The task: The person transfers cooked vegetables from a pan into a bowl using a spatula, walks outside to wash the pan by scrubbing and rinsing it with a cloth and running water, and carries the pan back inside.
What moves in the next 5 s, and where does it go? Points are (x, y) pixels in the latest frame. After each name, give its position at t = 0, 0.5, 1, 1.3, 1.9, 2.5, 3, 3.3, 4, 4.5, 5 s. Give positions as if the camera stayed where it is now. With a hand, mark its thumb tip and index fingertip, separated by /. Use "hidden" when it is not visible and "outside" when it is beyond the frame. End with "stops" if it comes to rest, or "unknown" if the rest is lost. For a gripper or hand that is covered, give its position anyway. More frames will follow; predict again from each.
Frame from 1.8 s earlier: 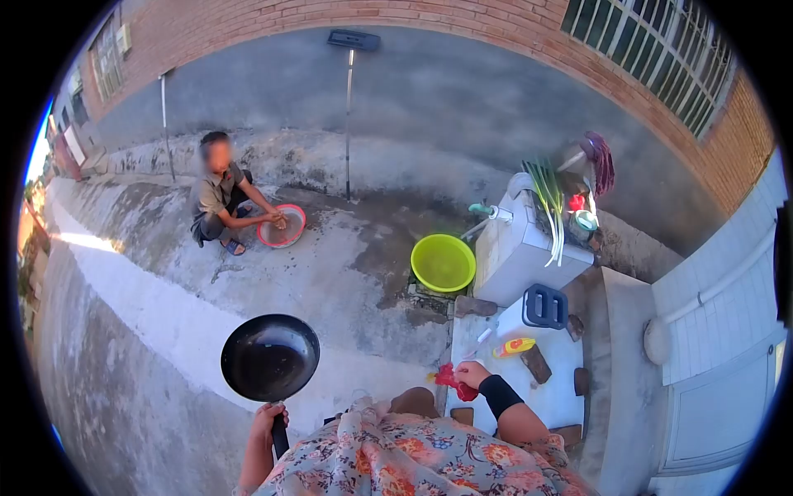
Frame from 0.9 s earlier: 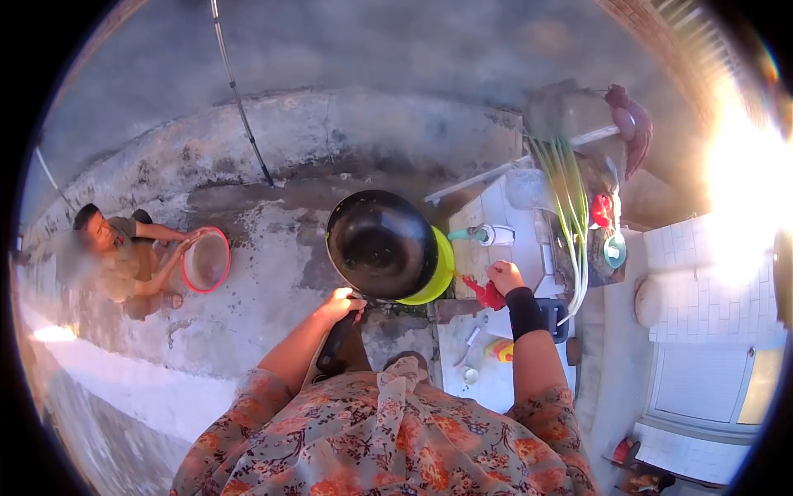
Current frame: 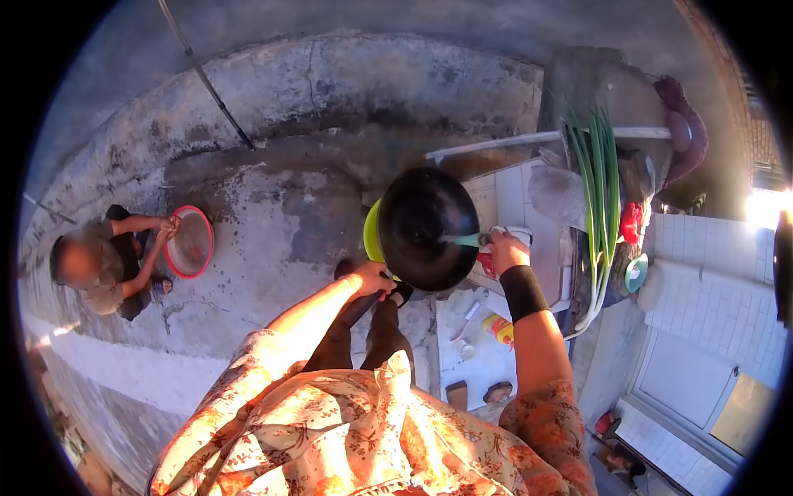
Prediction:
black wok pan: (428, 231) (439, 228) (435, 229) (434, 231) (413, 239) (361, 240) (289, 192) (250, 187) (239, 212) (243, 218) (260, 194)
red and yellow dishcloth: (486, 263) (488, 262) (490, 262) (491, 261) (477, 287) (402, 306) (368, 272) (265, 149) (297, 208) (298, 185) (244, 236)
left hand: (396, 285)/(393, 285) (405, 282)/(401, 284) (403, 284)/(398, 285) (402, 287)/(399, 287) (386, 299)/(384, 298) (347, 325)/(348, 326) (281, 279)/(279, 283) (256, 275)/(256, 282) (252, 300)/(255, 309) (256, 308)/(255, 320) (270, 295)/(269, 300)
right hand: (492, 245)/(494, 241) (487, 242)/(495, 240) (485, 240)/(495, 242) (491, 233)/(495, 240) (496, 264)/(494, 264) (414, 279)/(415, 275) (381, 223)/(383, 228) (286, 56)/(276, 73) (300, 260)/(276, 258) (328, 197)/(311, 188) (257, 276)/(248, 261)

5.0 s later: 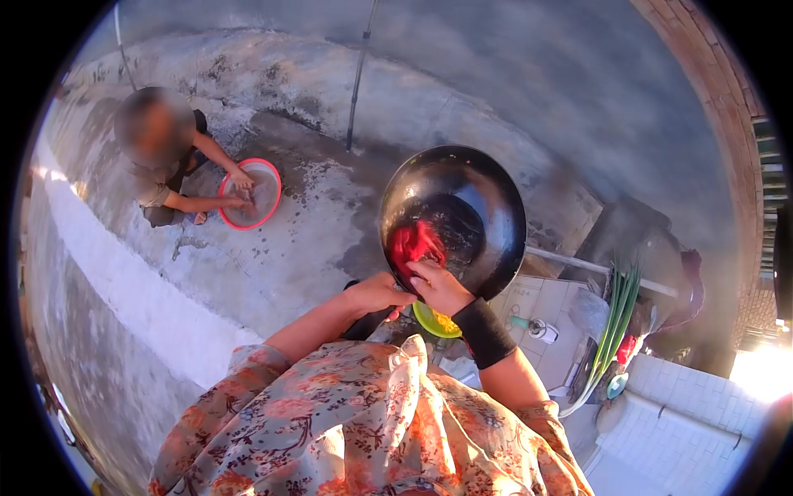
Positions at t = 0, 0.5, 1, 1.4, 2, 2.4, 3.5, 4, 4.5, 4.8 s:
black wok pan: (452, 226) (443, 231) (429, 209) (416, 212) (438, 239) (431, 231) (454, 209) (485, 219) (490, 179) (502, 134)
red and yellow dishcloth: (419, 246) (500, 220) (464, 264) (431, 242) (338, 217) (434, 222) (447, 221) (570, 273) (590, 247) (583, 222)
left hand: (416, 300)/(410, 303) (408, 299)/(404, 304) (407, 282)/(402, 289) (395, 285)/(389, 292) (397, 314)/(383, 324) (392, 303)/(385, 309) (415, 274)/(411, 280) (454, 276)/(451, 278) (469, 220)/(464, 221) (473, 178)/(467, 180)
right hand: (415, 281)/(409, 265) (521, 218)/(514, 214) (459, 278)/(459, 275) (457, 235)/(460, 225) (383, 222)/(377, 210) (446, 220)/(455, 205) (441, 256)/(448, 242) (534, 248)/(535, 232) (558, 248)/(556, 237) (555, 243)/(551, 233)

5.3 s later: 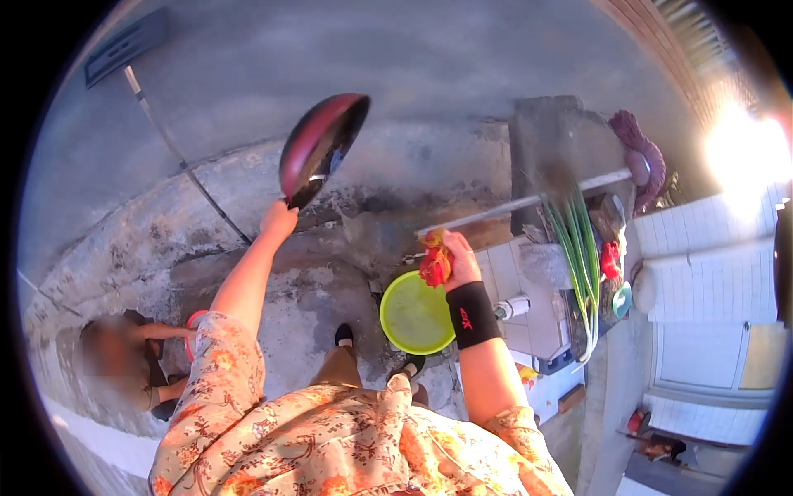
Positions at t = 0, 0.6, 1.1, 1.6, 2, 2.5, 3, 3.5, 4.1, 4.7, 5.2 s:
black wok pan: (323, 149) (414, 298) (421, 306) (437, 320) (456, 316) (453, 313) (451, 315) (450, 317) (447, 314) (421, 307) (379, 287)
red and yellow dishcloth: (435, 259) (475, 303) (445, 318) (471, 310) (471, 310) (471, 310) (471, 310) (471, 310) (471, 310) (471, 310) (337, 294)
left hand: (295, 207)/(289, 211) (400, 344)/(395, 346) (405, 357)/(399, 361) (419, 365)/(414, 368) (439, 358)/(434, 363) (434, 356)/(429, 361) unknown
right hand: (447, 234)/(448, 239) (465, 281)/(460, 280) (422, 324)/(428, 307) (491, 312)/(497, 315) (498, 322)/(494, 314) (495, 319)/(493, 317) (493, 323)/(492, 318) (493, 323)/(494, 319) (494, 311)/(497, 310) (488, 308)/(496, 295) (371, 303)/(353, 290)

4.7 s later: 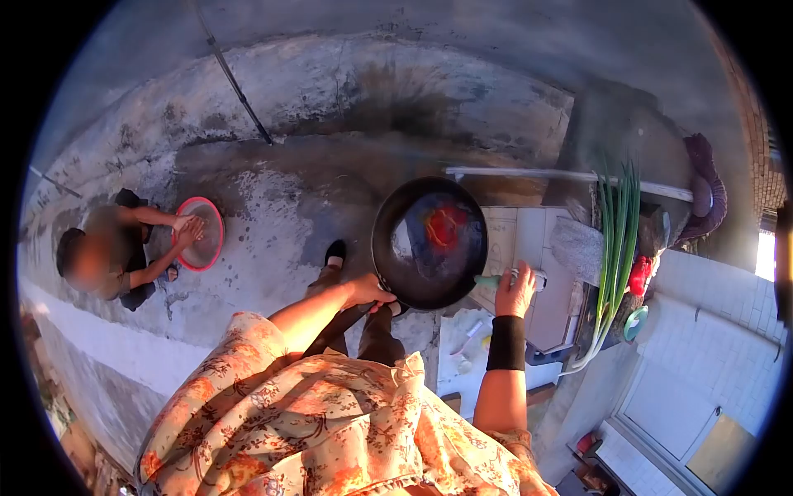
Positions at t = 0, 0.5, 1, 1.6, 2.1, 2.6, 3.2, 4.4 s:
black wok pan: (429, 244) (387, 205) (354, 166) (351, 165) (350, 144) (332, 144) (311, 124) (322, 123)
red and yellow dishcloth: (444, 227) (368, 208) (335, 221) (381, 150) (381, 197) (360, 146) (385, 120) (399, 98)
left hand: (397, 299)/(394, 300) (349, 287)/(350, 286) (323, 257)/(324, 255) (325, 256)/(327, 256) (323, 235)/(325, 234) (311, 235)/(310, 238) (299, 204)/(296, 210) (292, 173)/(284, 179)
right hand: (504, 272)/(517, 261) (372, 222)/(356, 201) (346, 242)/(321, 220) (397, 153)/(383, 147) (372, 223)/(364, 199) (358, 171)/(350, 136) (384, 96)/(380, 98) (401, 74)/(397, 73)

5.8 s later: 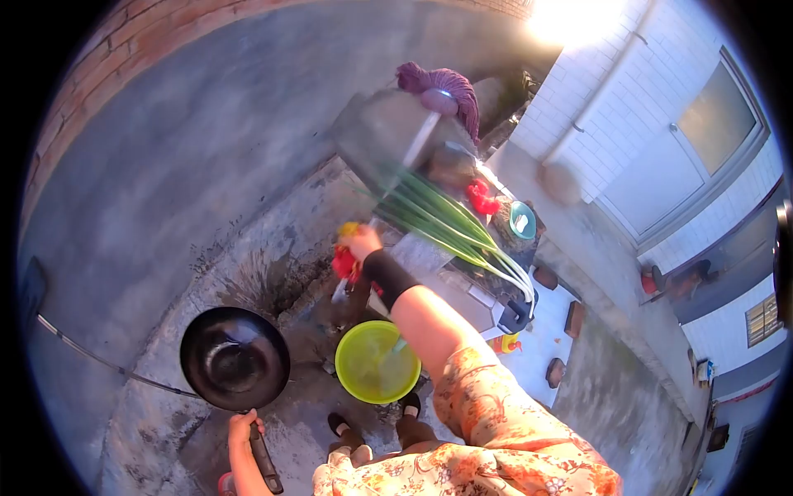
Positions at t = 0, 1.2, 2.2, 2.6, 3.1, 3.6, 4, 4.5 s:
black wok pan: (235, 360) (373, 360) (380, 357) (376, 359) stops
red and yellow dishcloth: (347, 253) (472, 199) stops
left hand: (256, 410)/(256, 415) (384, 402)/(384, 409) (388, 404)/(390, 406) (386, 405)/(388, 406) (384, 404)/(386, 404) (381, 405)/(382, 409) (379, 408)/(382, 405) (377, 406)/(377, 410)
right hand: (340, 236)/(343, 232) (405, 335)/(414, 331) (413, 336)/(403, 336) (407, 341)/(403, 337) stops

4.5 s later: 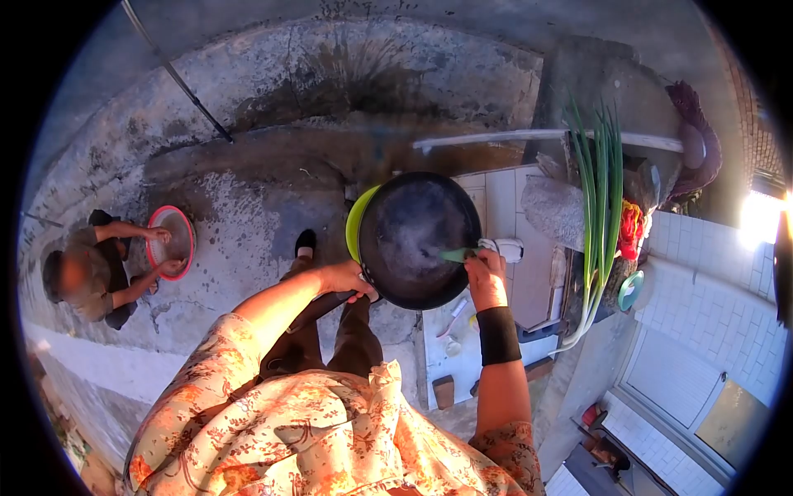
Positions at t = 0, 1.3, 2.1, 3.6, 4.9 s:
black wok pan: (420, 241) (417, 229) (373, 233) outside outside
left hand: (376, 290)/(371, 292) (359, 275)/(360, 275) (304, 267)/(304, 267) outside outside
right hand: (471, 268)/(470, 261) (486, 250)/(479, 251) (425, 337)/(419, 334) outside outside

